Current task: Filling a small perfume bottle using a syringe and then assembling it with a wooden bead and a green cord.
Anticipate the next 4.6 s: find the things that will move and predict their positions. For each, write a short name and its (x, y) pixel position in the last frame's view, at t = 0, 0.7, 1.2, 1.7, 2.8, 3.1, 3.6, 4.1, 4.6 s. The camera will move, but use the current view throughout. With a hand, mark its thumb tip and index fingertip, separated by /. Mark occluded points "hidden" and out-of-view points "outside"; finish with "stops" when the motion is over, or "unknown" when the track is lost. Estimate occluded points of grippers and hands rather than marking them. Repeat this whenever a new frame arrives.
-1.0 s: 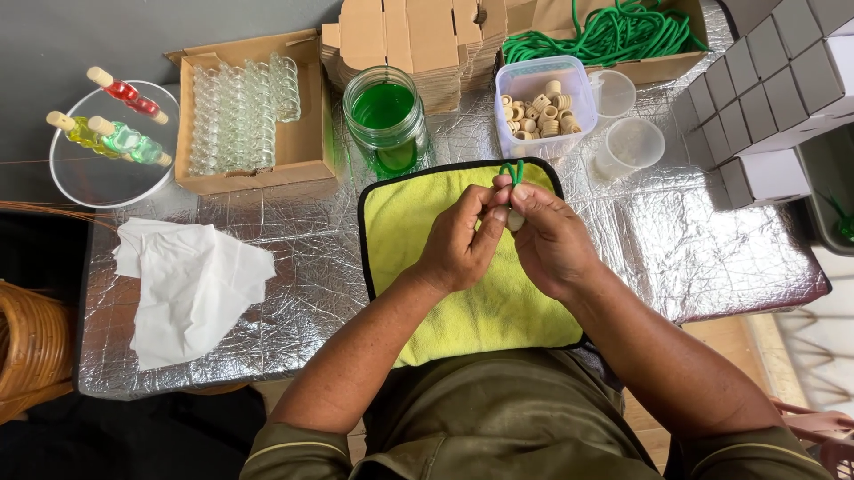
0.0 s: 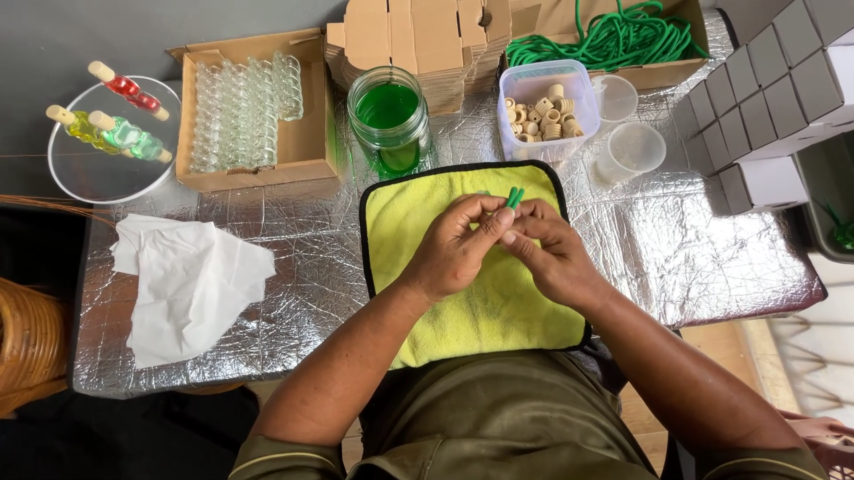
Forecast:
green cord: (514, 199) (484, 229) (476, 254) (468, 254) stops
left hand: (508, 208)/(514, 215) (452, 151)/(479, 156) (480, 176)/(504, 168) (474, 194)/(496, 173) (474, 199)/(495, 183) (474, 199)/(495, 183) (473, 200)/(494, 185) (472, 200)/(493, 184) (473, 197)/(491, 177)
right hand: (500, 236)/(492, 242) (507, 277)/(507, 280) (525, 233)/(521, 220) (534, 122)/(525, 129) (528, 103)/(538, 119) (511, 127)/(507, 116) (553, 87)/(543, 70) (527, 113)/(530, 127) (517, 121)/(513, 133)

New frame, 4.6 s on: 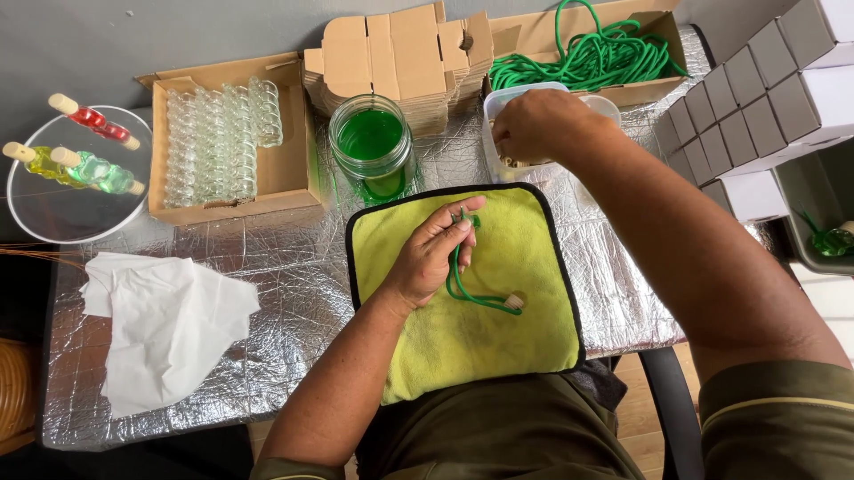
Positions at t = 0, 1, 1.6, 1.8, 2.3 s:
green cord: (455, 279) (463, 298) (458, 299) (458, 299) (461, 289)
small wooden bead: hidden (495, 204) (491, 219) (491, 222) hidden
left hand: (465, 223)/(482, 202) (479, 225)/(492, 225) (482, 232)/(490, 241) (486, 235)/(491, 248) (474, 234)/(489, 223)
right hand: (505, 142)/(502, 153) (499, 218)/(490, 199) (487, 231)/(484, 214) (488, 233)/(482, 218) (498, 225)/(495, 213)

